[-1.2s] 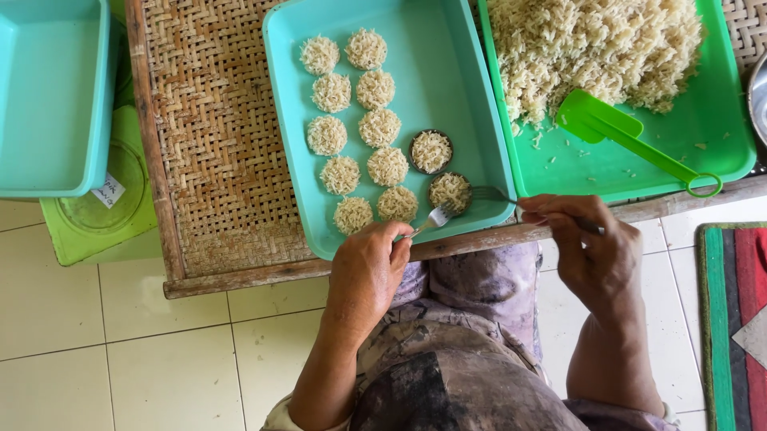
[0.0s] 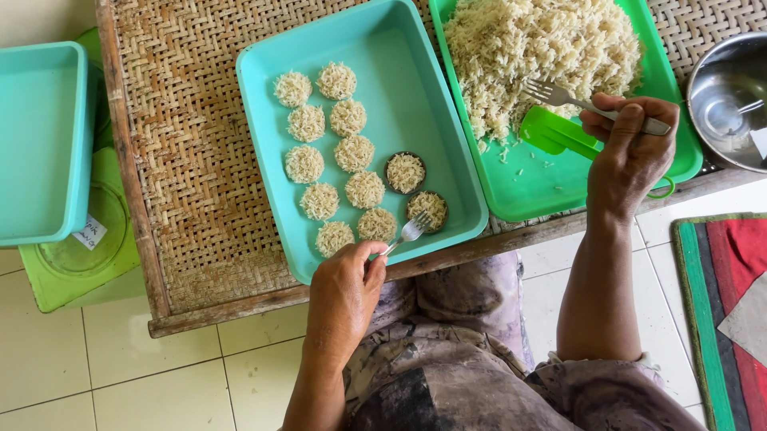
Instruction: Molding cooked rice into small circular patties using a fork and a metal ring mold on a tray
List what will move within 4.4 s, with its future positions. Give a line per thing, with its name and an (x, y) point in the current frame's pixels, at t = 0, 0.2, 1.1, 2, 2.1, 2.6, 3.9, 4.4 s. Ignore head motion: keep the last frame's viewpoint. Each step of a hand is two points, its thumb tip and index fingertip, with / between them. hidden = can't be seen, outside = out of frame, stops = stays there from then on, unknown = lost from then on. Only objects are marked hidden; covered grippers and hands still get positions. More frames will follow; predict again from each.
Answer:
long metal fork: (593, 109) (598, 113) (593, 107) (488, 212) stops
right hand: (634, 102)/(633, 107) (655, 111)/(652, 112) (656, 108)/(642, 109) (508, 206)/(503, 214) (519, 211)/(517, 209) (512, 217)/(513, 215) (506, 202)/(501, 212) (514, 211)/(512, 209)

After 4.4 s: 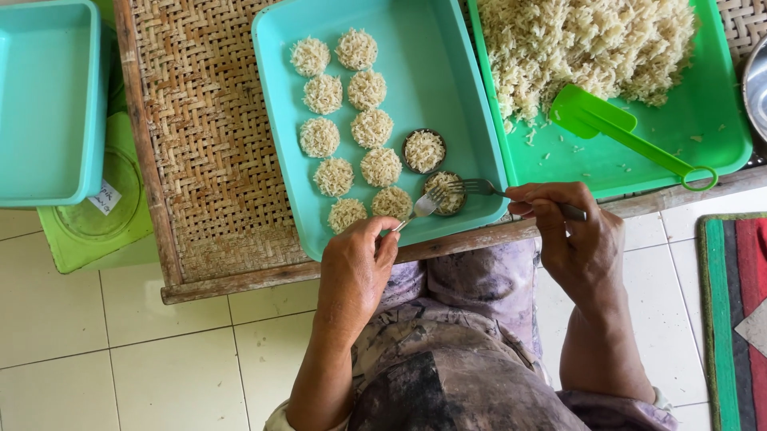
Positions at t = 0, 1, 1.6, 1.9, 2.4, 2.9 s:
small shiny metal fork: (411, 217) (417, 221) (422, 221) (417, 221) (395, 219) (385, 216)
left hand: (395, 240)/(393, 227) (399, 239)/(404, 228) (403, 237)/(409, 226) (397, 238)/(402, 228) (378, 238)/(382, 226) (371, 239)/(370, 225)
right hand: (539, 197)/(537, 195) (532, 199)/(525, 207) (523, 199)/(517, 206) (533, 192)/(527, 198) (534, 197)/(528, 206) (547, 207)/(550, 198)

